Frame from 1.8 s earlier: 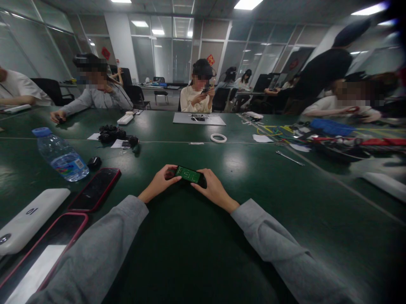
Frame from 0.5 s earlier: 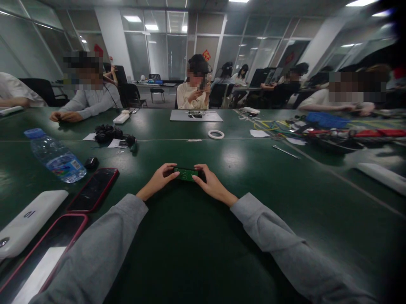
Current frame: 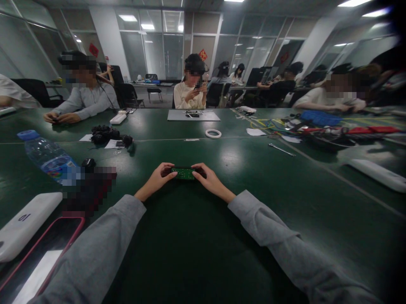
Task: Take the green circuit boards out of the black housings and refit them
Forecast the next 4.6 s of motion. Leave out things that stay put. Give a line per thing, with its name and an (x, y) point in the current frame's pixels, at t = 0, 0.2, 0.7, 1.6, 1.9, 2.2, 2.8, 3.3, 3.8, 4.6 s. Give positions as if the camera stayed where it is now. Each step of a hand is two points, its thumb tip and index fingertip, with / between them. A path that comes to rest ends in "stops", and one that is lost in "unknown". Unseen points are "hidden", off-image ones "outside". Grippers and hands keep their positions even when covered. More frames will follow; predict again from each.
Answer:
left hand: (176, 174)/(174, 166) (176, 172)/(174, 167) (171, 167)/(174, 166) (169, 166)/(173, 164) (170, 167)/(173, 164) (171, 167)/(174, 164) (174, 170)/(174, 165) (173, 171)/(174, 166) (174, 172)/(174, 164) (172, 168)/(174, 165)
right hand: (195, 173)/(192, 168) (194, 173)/(192, 169) (190, 179)/(191, 168) (188, 185)/(185, 171) (190, 184)/(185, 171) (188, 186)/(187, 167) (188, 186)/(185, 171) (191, 182)/(187, 169) (190, 184)/(184, 173) (188, 185)/(187, 168)

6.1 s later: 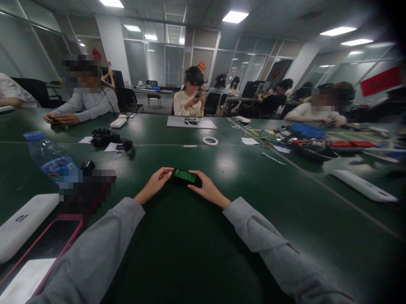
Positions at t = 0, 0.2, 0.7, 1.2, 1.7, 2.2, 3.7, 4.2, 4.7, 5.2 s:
green circuit board with small display: (185, 176) (185, 176) (181, 182) (180, 182) (179, 180) (179, 178) (182, 180) (179, 180) stops
black plastic housing: (192, 180) (192, 180) (186, 181) (183, 178) (184, 176) (187, 178) (196, 171) (190, 177) (190, 176) (195, 169)
left hand: (171, 173)/(173, 170) (172, 174)/(174, 171) (170, 172)/(173, 170) (168, 170)/(173, 170) (168, 169)/(172, 169) (167, 169)/(171, 168) (176, 182)/(175, 171) (171, 175)/(170, 168) stops
right hand: (190, 186)/(190, 172) (190, 187)/(191, 172) (188, 191)/(185, 175) (190, 185)/(185, 176) (192, 184)/(186, 174) (187, 190)/(186, 174) (199, 178)/(199, 166) (190, 186)/(188, 171) (191, 183)/(190, 170) (202, 171)/(201, 168)

